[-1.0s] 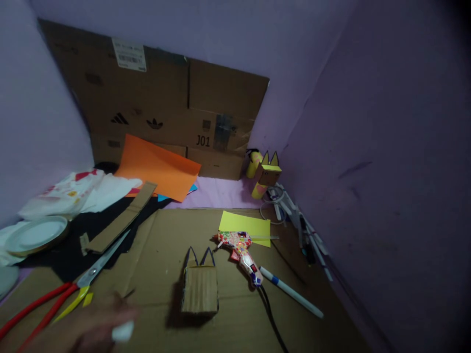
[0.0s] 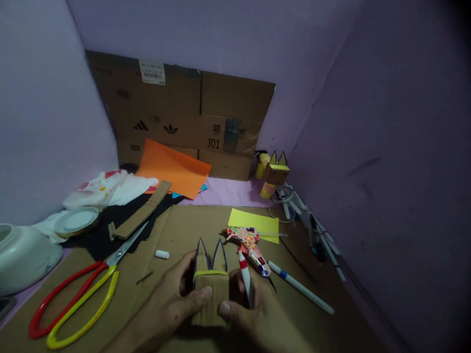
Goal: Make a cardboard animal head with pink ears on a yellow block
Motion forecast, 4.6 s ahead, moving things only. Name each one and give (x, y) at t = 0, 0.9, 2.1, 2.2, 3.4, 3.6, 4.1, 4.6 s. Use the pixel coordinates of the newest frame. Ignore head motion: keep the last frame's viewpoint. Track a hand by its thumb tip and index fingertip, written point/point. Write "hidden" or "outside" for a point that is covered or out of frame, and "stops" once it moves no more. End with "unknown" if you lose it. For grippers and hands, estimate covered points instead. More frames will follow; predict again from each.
white marker with red band: (247, 280) (284, 265) (247, 277) (249, 274) (250, 270) (249, 275) (251, 269) (254, 272)
left hand: (213, 282)/(212, 256) (219, 304)/(222, 271) stops
right hand: (216, 306)/(229, 296) (272, 250)/(259, 239) (233, 275)/(228, 267) (235, 271)/(229, 262) (237, 274)/(233, 264) (237, 276)/(233, 267) (239, 272)/(235, 265) (241, 274)/(238, 265)

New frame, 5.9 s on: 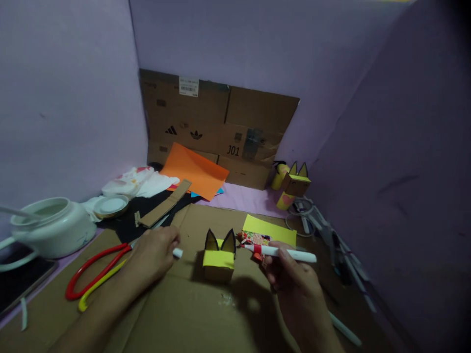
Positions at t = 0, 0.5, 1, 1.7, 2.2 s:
white marker with red band: (281, 253) (278, 259) (281, 260) (266, 286) (265, 288)
wide white marker cap: (177, 253) (122, 306) (157, 300) (211, 291) (193, 275)
left hand: (175, 242)/(178, 250) (144, 282)/(127, 286) (125, 315)/(140, 314) (205, 296)/(218, 289) (197, 277)/(194, 273)
right hand: (276, 247)/(268, 245) (272, 253)/(266, 251) (276, 255)/(269, 254) (260, 283)/(250, 282) (257, 285)/(247, 282)

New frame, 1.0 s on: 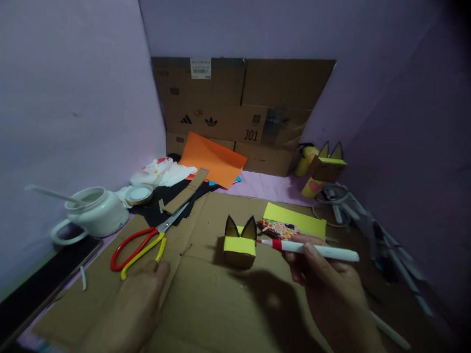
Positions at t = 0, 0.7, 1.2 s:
white marker with red band: (310, 249) (292, 275) (291, 276)
wide white marker cap: (182, 278) (232, 275) (214, 258)
left hand: (157, 287)/(170, 288) (226, 278)/(240, 273) (218, 260)/(215, 256)
right hand: (303, 244)/(295, 242) (285, 272)/(273, 269) (281, 273)/(270, 269)

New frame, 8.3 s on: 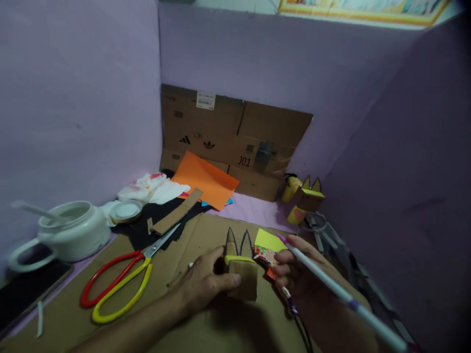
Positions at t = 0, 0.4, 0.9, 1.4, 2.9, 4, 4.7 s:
cardboard animal head with pointed ears and yellow top: (241, 272) (254, 302) (256, 317) stops
white marker with purple band and pink tip: (339, 290) (326, 275) (315, 288) (308, 296) (304, 296) (300, 302) (295, 307)
left hand: (240, 280)/(242, 261) (252, 316)/(258, 296) (257, 336)/(255, 310) (259, 331)/(262, 297) (257, 333)/(264, 294) (256, 336)/(260, 302) (253, 337)/(255, 307)
right hand: (305, 256)/(293, 240) (292, 265)/(288, 264) (286, 278)/(281, 275) (282, 285)/(276, 275) (280, 288)/(272, 279) (276, 297)/(269, 292) (275, 302)/(268, 299)

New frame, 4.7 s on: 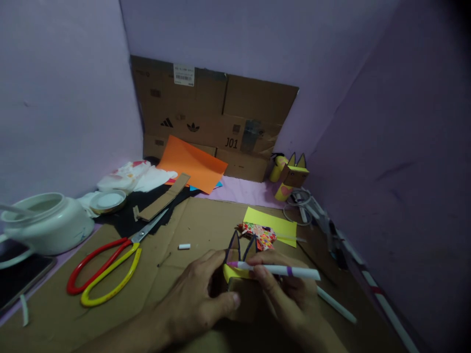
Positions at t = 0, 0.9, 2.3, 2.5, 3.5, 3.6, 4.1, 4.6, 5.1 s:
white marker with purple band and pink tip: (274, 269) (284, 265) (286, 264) stops
left hand: (237, 298)/(241, 274) (243, 298)/(248, 259) (242, 300)/(248, 263) (242, 301)/(248, 262) stops
right hand: (257, 267)/(249, 265) (263, 261)/(255, 252) (265, 261)/(258, 252) (265, 261)/(258, 252) (267, 262)/(260, 253) (267, 262)/(259, 254) (268, 261)/(260, 258) stops

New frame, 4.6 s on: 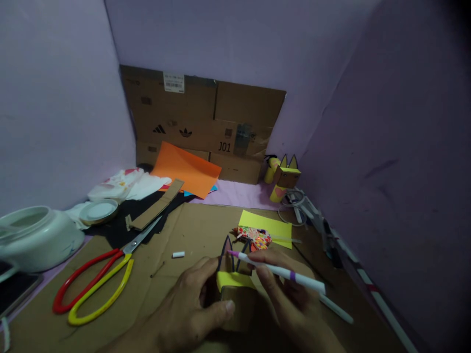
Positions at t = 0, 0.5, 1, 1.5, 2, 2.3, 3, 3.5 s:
white marker with purple band and pink tip: (277, 270) (280, 270) (284, 269) (278, 255) (275, 262) (271, 266) (273, 268) (276, 268)
left hand: (235, 306)/(239, 265) (235, 307)/(241, 264) (234, 306)/(239, 262) (238, 297)/(241, 261) (233, 295)/(240, 262) (233, 298)/(240, 263) stops
right hand: (257, 268)/(249, 262) (259, 268)/(250, 263) (261, 264)/(255, 260) (264, 251)/(260, 251) (257, 261)/(253, 253) (253, 264)/(247, 258) stops

